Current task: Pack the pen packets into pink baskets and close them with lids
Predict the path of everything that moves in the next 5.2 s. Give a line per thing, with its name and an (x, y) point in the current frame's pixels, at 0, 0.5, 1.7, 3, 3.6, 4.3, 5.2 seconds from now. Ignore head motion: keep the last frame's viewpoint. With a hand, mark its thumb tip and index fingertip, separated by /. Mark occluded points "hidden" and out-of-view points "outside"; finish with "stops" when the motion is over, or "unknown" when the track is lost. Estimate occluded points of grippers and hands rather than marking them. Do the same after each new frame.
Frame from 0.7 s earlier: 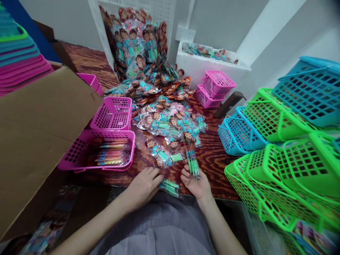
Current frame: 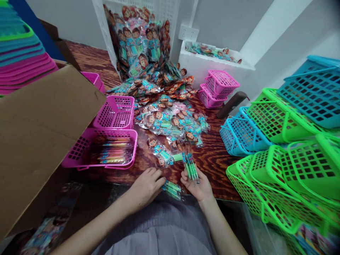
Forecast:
stack of green pen packets: (170, 188) (165, 188) (164, 178) (165, 183) (162, 184) (166, 183) (167, 180)
small bunch of green pen packets: (190, 164) (163, 173) hidden hidden hidden hidden hidden
cartoon pen packets: (163, 152) (163, 152) (163, 152) (158, 150) (165, 163) (167, 168) hidden
left hand: (162, 185)/(165, 183) (159, 184)/(162, 182) (153, 180)/(162, 160) (160, 180)/(164, 175) (160, 182)/(164, 177) (157, 181)/(165, 173) (160, 177)/(171, 165)
right hand: (192, 165)/(187, 168) (167, 179)/(164, 173) (181, 170)/(170, 171) (163, 154)/(161, 146) (178, 166)/(176, 161) (173, 175)/(168, 159) (174, 178)/(166, 171)

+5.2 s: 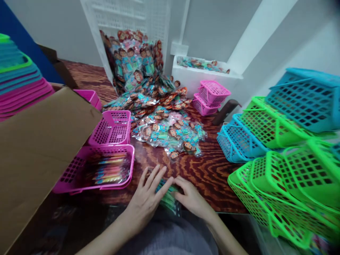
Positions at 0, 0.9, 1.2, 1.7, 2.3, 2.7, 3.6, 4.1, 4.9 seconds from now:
stack of green pen packets: (167, 196) (173, 181) (173, 181) (172, 182) (175, 183) (176, 183) (175, 186) stops
small bunch of teal pen packets: hidden hidden hidden hidden (183, 148) (185, 162) (186, 166) (183, 142) (179, 166)
left hand: (160, 191)/(171, 177) (164, 180)/(172, 173) (165, 180)/(172, 173) (165, 181)/(172, 174) (166, 180)/(174, 177) (166, 179)/(175, 173) (165, 183)/(174, 178) stops
right hand: (175, 192)/(166, 184) (190, 138)/(186, 133) (184, 138)/(184, 134) (192, 141)/(191, 140) (193, 146)/(188, 139) (195, 157)/(195, 149) (195, 176)/(188, 171) (189, 148)/(188, 143) (187, 169)/(181, 161)

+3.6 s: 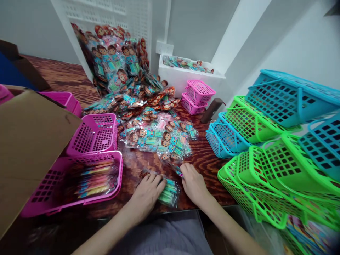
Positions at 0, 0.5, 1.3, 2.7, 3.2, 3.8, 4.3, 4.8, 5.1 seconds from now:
small bunch of teal pen packets: (177, 169) (172, 145) (170, 170) hidden (182, 163) (178, 157) (170, 181) hidden hidden
left hand: (157, 190)/(165, 183) (157, 190)/(165, 183) (158, 191)/(165, 183) (158, 191)/(165, 182) (156, 190)/(165, 183) (159, 195)/(165, 187) (164, 193)/(165, 188) (166, 195)/(172, 167) (165, 193)/(171, 175)
right hand: (186, 179)/(179, 174) (179, 151)/(177, 145) (178, 172)/(172, 165) unknown

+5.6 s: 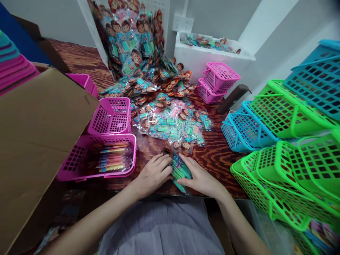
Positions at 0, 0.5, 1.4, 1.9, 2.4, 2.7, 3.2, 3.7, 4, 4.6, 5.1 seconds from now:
stack of green pen packets: (178, 170) (180, 175) (181, 174) (181, 174) (180, 174) (181, 174) (180, 174) (180, 175) (180, 175) (179, 176) (179, 184)
cartoon green pen packets: hidden hidden (198, 138) (207, 120) (202, 127) (203, 124) (201, 120) (200, 126) (200, 125) (189, 162) (187, 168)
left hand: (173, 175)/(172, 170) (176, 178)/(193, 154) (175, 174)/(181, 163) (171, 175)/(181, 163) (171, 174)/(181, 163) (170, 174)/(181, 163) (169, 176)/(180, 164) (170, 175)/(180, 163) (170, 174)/(180, 164) (173, 176)/(182, 165) (174, 183)/(182, 174)
right hand: (178, 182)/(178, 154) (183, 182)/(178, 162) (198, 138)/(204, 140) (211, 121)/(216, 123) (199, 129)/(203, 128) (202, 126)/(206, 127) (207, 114)/(208, 115) (198, 122)/(199, 124) (202, 127)/(202, 126) (198, 170)/(197, 148) (190, 172)/(183, 163)

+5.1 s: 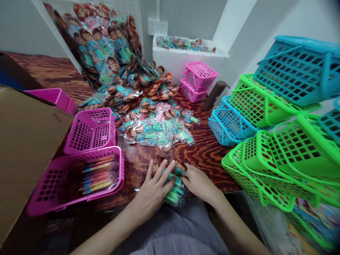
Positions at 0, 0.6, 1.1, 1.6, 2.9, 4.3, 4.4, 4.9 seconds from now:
stack of green pen packets: (173, 190) (173, 185) (173, 183) (173, 185) (175, 181) (173, 180) (172, 178) (165, 172)
left hand: (167, 190)/(174, 179) (169, 192)/(175, 175) (168, 191)/(174, 173) (168, 190)/(175, 173) (171, 186)/(176, 168) (172, 182)/(172, 166) (170, 180)/(171, 167) (91, 196)/(91, 183)
right hand: (183, 175)/(175, 167) (183, 173)/(175, 167) (174, 160)/(170, 163) (175, 163)/(178, 169) (184, 162)/(174, 161) (174, 193)/(172, 161) (173, 187)/(170, 165) (174, 183)/(169, 165)

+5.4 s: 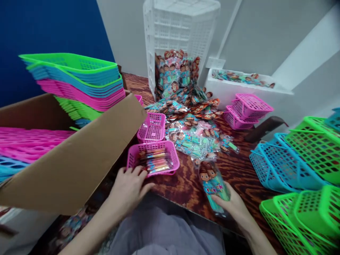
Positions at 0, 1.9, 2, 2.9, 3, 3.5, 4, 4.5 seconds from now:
stack of green pen packets: (214, 186) (183, 173) (182, 173) (188, 177) (185, 177) (180, 174) (183, 171) (182, 171)
pink basket with pen packets: (154, 159) (185, 177) stops
right hand: (211, 194)/(214, 183) (193, 172)/(189, 163) (195, 170)/(190, 165) (196, 171)/(192, 159) (190, 177)/(187, 161) (187, 178)/(180, 165) (194, 174)/(187, 158) (191, 170)/(185, 158)

